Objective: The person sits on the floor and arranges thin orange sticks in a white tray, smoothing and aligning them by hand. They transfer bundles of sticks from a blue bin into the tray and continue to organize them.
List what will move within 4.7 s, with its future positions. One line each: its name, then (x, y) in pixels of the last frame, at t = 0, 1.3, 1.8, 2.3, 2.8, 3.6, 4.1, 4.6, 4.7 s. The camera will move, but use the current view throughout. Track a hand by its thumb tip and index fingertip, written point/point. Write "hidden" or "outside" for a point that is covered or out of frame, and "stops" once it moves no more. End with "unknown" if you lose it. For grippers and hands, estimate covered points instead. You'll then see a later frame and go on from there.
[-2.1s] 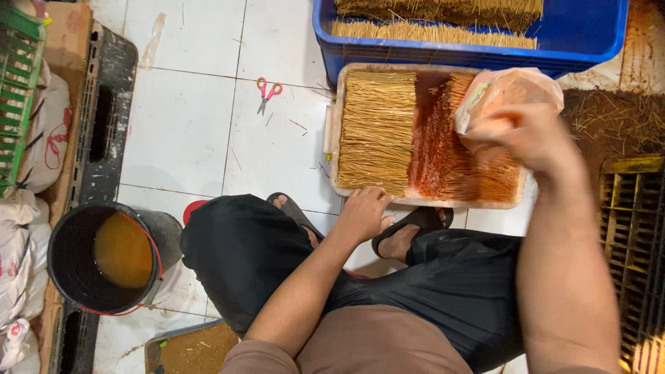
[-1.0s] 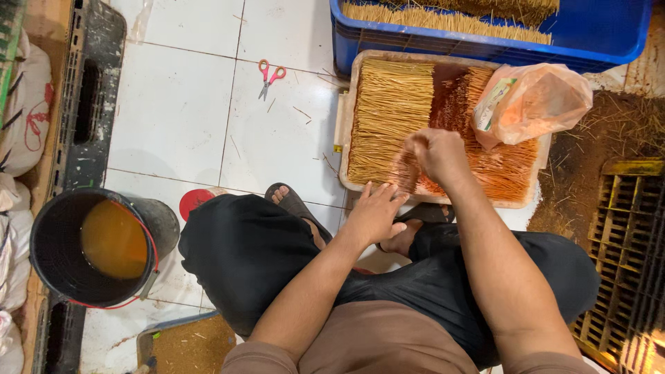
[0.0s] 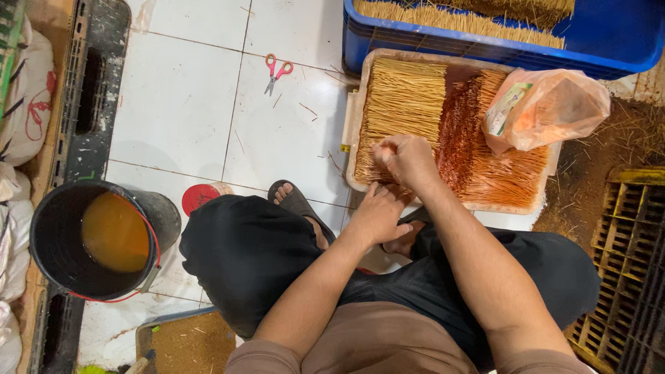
left hand: (409, 229)/(408, 193) (412, 233)/(414, 197) (413, 232)/(415, 196) (413, 232)/(413, 196) (412, 236)/(414, 200) (419, 234)/(420, 198) (424, 234)/(425, 198) stops
right hand: (374, 155)/(376, 150) (406, 142)/(406, 144) (434, 141)/(437, 142) (545, 103)/(554, 96) (520, 124)/(526, 114) (399, 120)/(400, 117) (412, 109)/(414, 109) (443, 122)/(444, 117) (451, 112)/(451, 112)

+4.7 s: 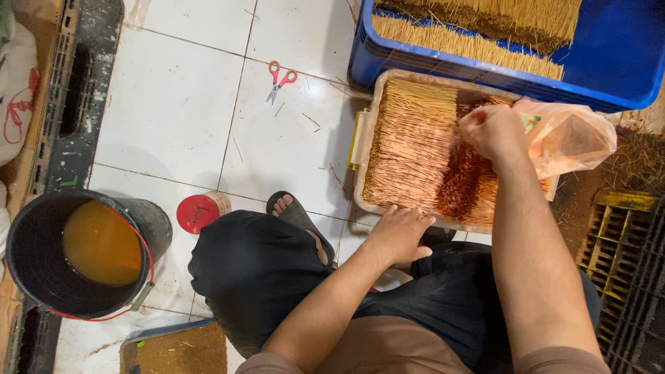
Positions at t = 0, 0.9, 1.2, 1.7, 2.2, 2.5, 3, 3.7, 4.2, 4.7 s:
left hand: (428, 253)/(431, 216) (430, 253)/(432, 218) (430, 253)/(430, 218) (427, 254)/(429, 220) (425, 256)/(424, 226) (422, 224)/(414, 196) (388, 95)/(387, 80) (393, 88)/(391, 75) (389, 92)/(389, 77) (384, 128)/(382, 110)
right hand: (462, 133)/(461, 133) (427, 103)/(423, 103) (451, 118)/(451, 121) (451, 131)/(449, 118) (522, 148)/(526, 140) (519, 147)/(524, 140) (437, 109)/(437, 104) (414, 96)/(410, 95) (456, 121)/(454, 120) (413, 152)/(414, 153)

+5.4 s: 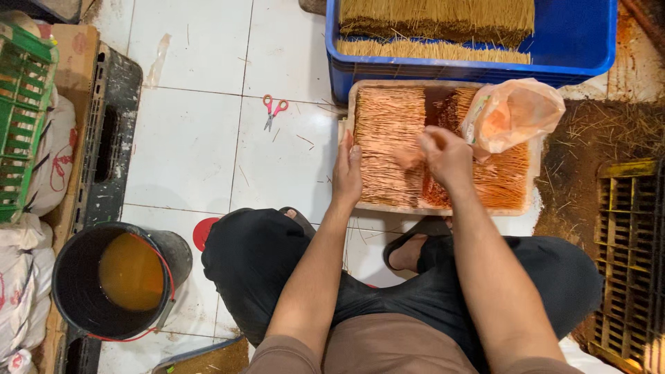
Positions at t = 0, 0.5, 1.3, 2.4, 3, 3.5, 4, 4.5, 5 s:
left hand: (357, 146)/(349, 130) (358, 153)/(348, 133) (361, 168)/(352, 151) (354, 164)/(344, 150) (388, 219)/(387, 203) (391, 216)/(388, 200) (367, 159)/(350, 141) (358, 140)/(347, 122) (348, 117)/(343, 104)
right hand: (420, 139)/(429, 135) (434, 145)/(419, 153) (433, 159)/(427, 160) (382, 202)/(384, 198) (388, 183)/(387, 175) (402, 166)/(399, 161) (435, 147)/(422, 149) (500, 130)/(502, 131) (495, 123)/(498, 120)

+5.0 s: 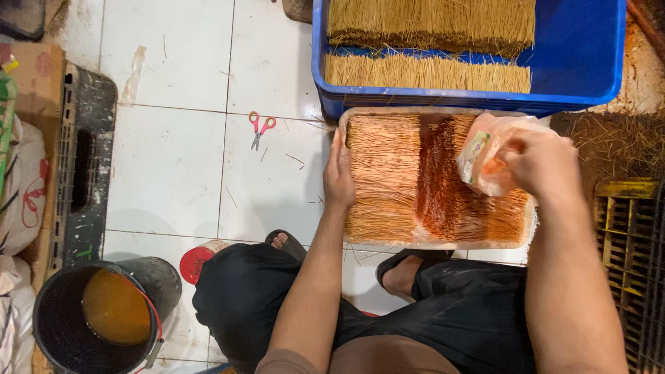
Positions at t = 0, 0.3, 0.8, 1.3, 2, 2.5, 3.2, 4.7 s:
left hand: (343, 149)/(337, 130) (341, 141)/(338, 122) (349, 144)/(344, 123) (351, 154)/(343, 131) (393, 250)/(394, 235) (398, 253)/(394, 232) (402, 246)/(399, 223) (403, 247)/(402, 219)
right hand: (501, 154)/(504, 149) (388, 148)/(393, 145) (424, 114)/(420, 116) (426, 167)/(426, 164) (403, 207)/(404, 203) (424, 149)/(427, 128) (369, 152)/(389, 124) (371, 166)/(393, 136)

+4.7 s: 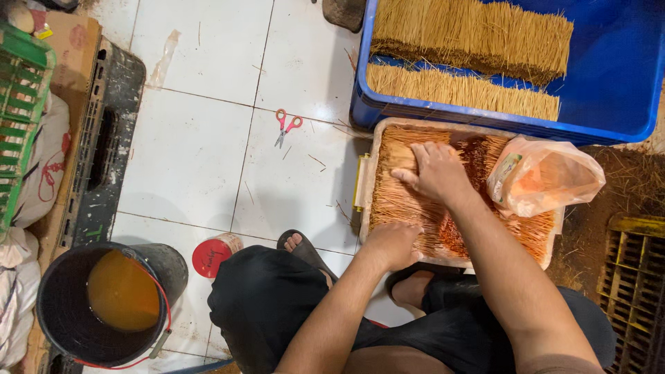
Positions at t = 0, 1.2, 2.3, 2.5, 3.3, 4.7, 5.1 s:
bundle of thin seasoned sticks: (405, 189) (405, 189) (401, 182) (405, 181) (406, 183) (420, 187) (414, 134)
left hand: (417, 256)/(416, 229) (417, 257)/(411, 237) (421, 256)/(419, 227) (420, 256)/(419, 227) (411, 256)/(416, 228) (414, 233)/(420, 220) (406, 175)/(412, 167)
right hand: (394, 174)/(417, 147) (409, 197)/(411, 173) (405, 206)/(410, 164) (404, 205)/(405, 163) (406, 206)/(403, 164) (426, 206)/(400, 180) (423, 158)/(414, 119)

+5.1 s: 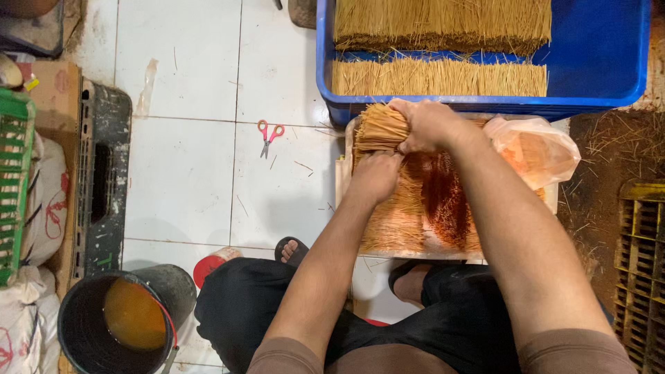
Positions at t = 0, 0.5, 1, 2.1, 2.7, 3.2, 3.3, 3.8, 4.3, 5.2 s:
bundle of thin seasoned sticks: (391, 128) (392, 132) (390, 141) (387, 157) (382, 163) (393, 165) (395, 165) (390, 164) (387, 166) (395, 160)
left hand: (390, 169)/(397, 160) (395, 174)/(386, 172) (398, 192)/(389, 184) (358, 135)/(344, 122) (369, 132)/(365, 116) (362, 133)/(361, 119) (362, 134)/(362, 121) (358, 137)/(350, 115) (361, 158)/(350, 131) (374, 187)/(372, 147)
right hand: (403, 151)/(389, 111) (403, 149)/(396, 123) (396, 165)/(391, 116) (395, 138)/(395, 129) (380, 156)/(382, 128) (423, 130)/(428, 124) (444, 127)/(443, 131) (422, 152)/(439, 136) (394, 185)/(396, 178) (376, 247)/(384, 200)

